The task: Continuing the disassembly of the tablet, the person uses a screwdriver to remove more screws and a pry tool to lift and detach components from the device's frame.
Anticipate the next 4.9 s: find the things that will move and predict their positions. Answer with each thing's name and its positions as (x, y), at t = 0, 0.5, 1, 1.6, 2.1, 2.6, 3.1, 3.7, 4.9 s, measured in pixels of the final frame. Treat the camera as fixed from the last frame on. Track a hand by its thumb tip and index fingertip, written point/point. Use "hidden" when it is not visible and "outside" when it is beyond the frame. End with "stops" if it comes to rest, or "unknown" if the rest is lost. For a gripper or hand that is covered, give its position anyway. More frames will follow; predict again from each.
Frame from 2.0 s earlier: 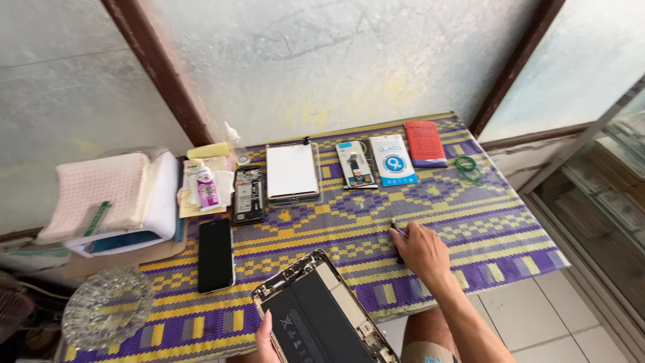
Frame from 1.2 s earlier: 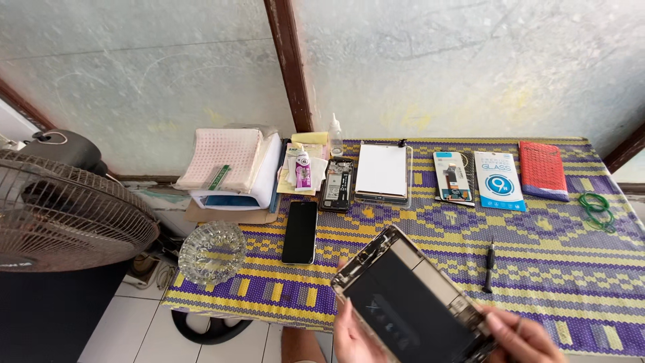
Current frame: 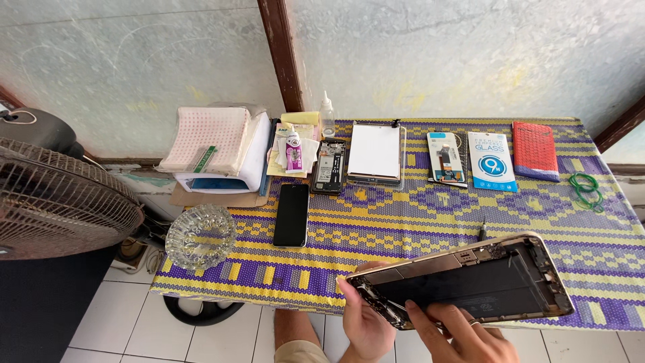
opened tablet with exposed battery: (464, 285) (462, 290) (460, 293) (458, 291) (454, 289) (448, 281) (454, 293) (463, 302) (459, 296)
metal tweezers: (399, 308) (390, 311) (392, 315) (392, 315) (391, 316) (389, 311) (395, 317) (406, 323) (401, 319)
left hand: (340, 286)/(381, 270) (335, 293)/(376, 278) (334, 297)/(375, 283) (334, 303)/(374, 287) (331, 305)/(373, 288) (333, 301)/(371, 284) (334, 311)/(380, 294) (347, 321)/(395, 306) (345, 329)/(392, 308)
right hand: (419, 331)/(407, 307) (434, 326)/(403, 310) (427, 328)/(405, 317) (437, 321)/(403, 319) (405, 324)/(401, 310) (434, 319)/(403, 315) (410, 325)/(405, 316) (418, 332)/(417, 322) (419, 324)/(410, 320)

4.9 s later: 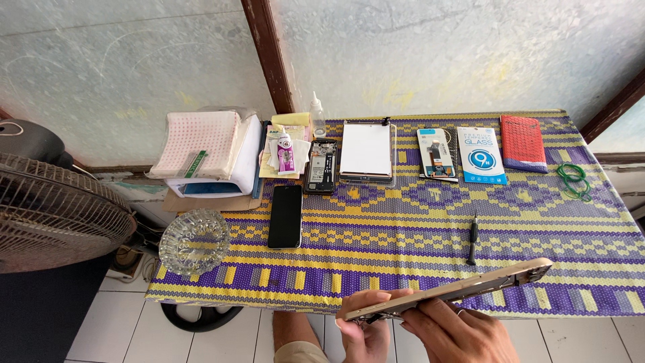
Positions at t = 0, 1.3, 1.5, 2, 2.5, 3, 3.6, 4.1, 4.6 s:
opened tablet with exposed battery: (450, 291) (452, 289) (462, 290) (418, 299) (397, 296) (403, 287) stops
metal tweezers: (395, 317) (396, 313) (404, 309) (495, 255) (471, 338) (455, 346) (468, 348) (430, 267) (412, 250)
left hand: (339, 329)/(385, 306) (340, 308)/(384, 291) (353, 287)/(395, 276) (364, 241)/(365, 244) (387, 230)/(385, 230) (400, 248)/(400, 232) (398, 246)/(398, 235) stops
right hand: (413, 321)/(403, 318) (418, 333)/(407, 315) (431, 320)/(424, 318) (480, 270)/(484, 261) (438, 333)/(430, 324) (431, 336)/(424, 332) (451, 339)/(445, 349) (438, 282)/(431, 262) (412, 261)/(411, 252)

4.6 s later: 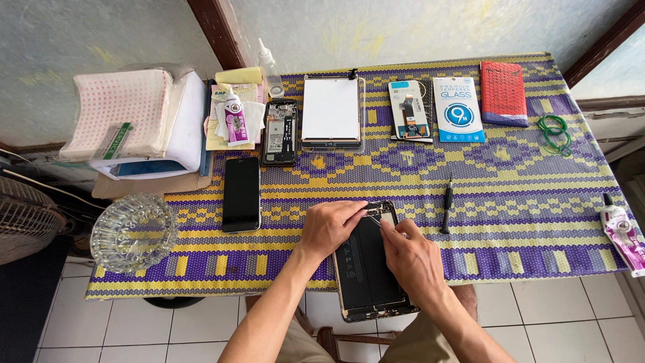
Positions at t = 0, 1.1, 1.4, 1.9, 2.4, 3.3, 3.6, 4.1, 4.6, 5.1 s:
right hand: (383, 237)/(382, 227) (387, 251)/(379, 226) (384, 249)/(381, 224) (388, 252)/(379, 225) (389, 248)/(379, 225) (396, 247)/(379, 224) (396, 243)/(379, 225) (396, 254)/(378, 228) (395, 241)/(380, 231) (402, 239)/(385, 229)

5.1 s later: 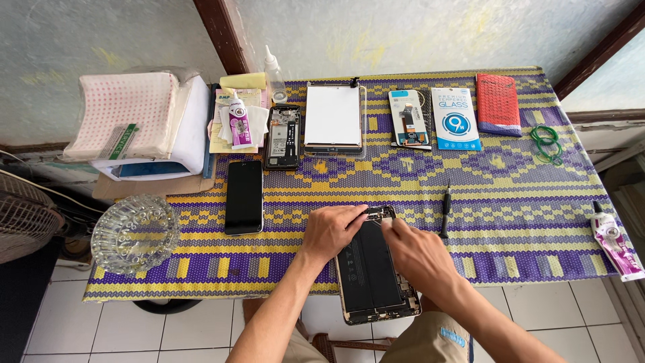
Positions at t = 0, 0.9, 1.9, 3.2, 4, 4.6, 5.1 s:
right hand: (403, 242)/(386, 232) (389, 240)/(376, 228) (389, 248)/(377, 226) (390, 248)/(378, 227) (392, 245)/(377, 228) stops

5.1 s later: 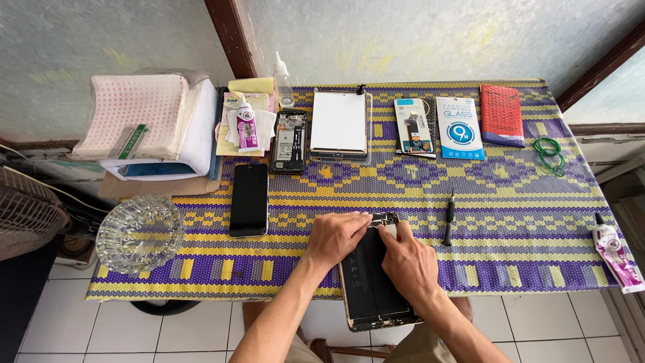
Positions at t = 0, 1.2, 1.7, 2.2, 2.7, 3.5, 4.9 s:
metal tweezers: (378, 227) (376, 227) (380, 229) (378, 228) (407, 228) (494, 225) (507, 235)
left hand: (370, 227)/(375, 223) (369, 227)/(373, 224) (370, 229)/(371, 220) (370, 228)/(372, 221) (371, 229)/(372, 221) (372, 229)/(374, 221) (374, 221)/(370, 208)
right hand: (394, 249)/(381, 235) (392, 249)/(379, 234) (391, 245)/(386, 233) (388, 246)/(381, 231) (411, 242)/(406, 228) (485, 233)/(494, 222) (413, 319)/(416, 317)

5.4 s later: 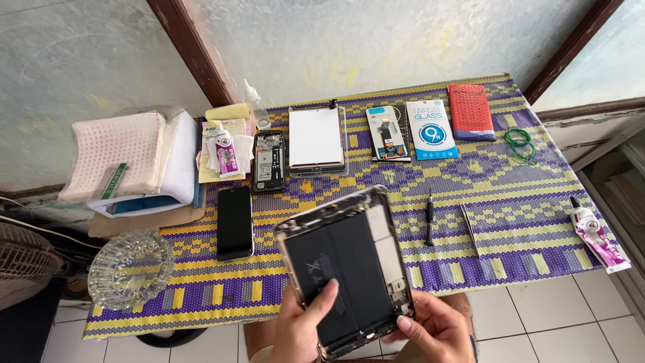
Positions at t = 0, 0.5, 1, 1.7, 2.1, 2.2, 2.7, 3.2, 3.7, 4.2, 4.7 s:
opened tablet with exposed battery: (346, 272) (309, 269) (293, 269) (338, 287) (347, 307) (346, 309) (341, 316) (347, 316) (344, 313) (332, 302) (332, 301)
pink and white glue tube with black cap: (598, 237) (598, 237) (595, 227) (578, 236) stops
left hand: (331, 289)/(324, 266) (297, 288)/(287, 287) (287, 297)/(278, 288) (326, 302)/(311, 284) (341, 322)/(322, 299) (341, 322)/(321, 299) (338, 338)/(325, 308) (336, 340)/(323, 305) (336, 337)/(314, 302) (325, 324)/(278, 286) (326, 326)/(308, 304)
right hand: (400, 325)/(400, 298) (403, 304)/(403, 299) (590, 246)/(605, 232) (418, 282)/(409, 255) (393, 262)/(390, 259) (391, 260)/(391, 257) (405, 286)/(393, 267) (405, 263)/(400, 249) (403, 255)/(398, 246) (392, 277)/(380, 255) (391, 283)/(378, 261)

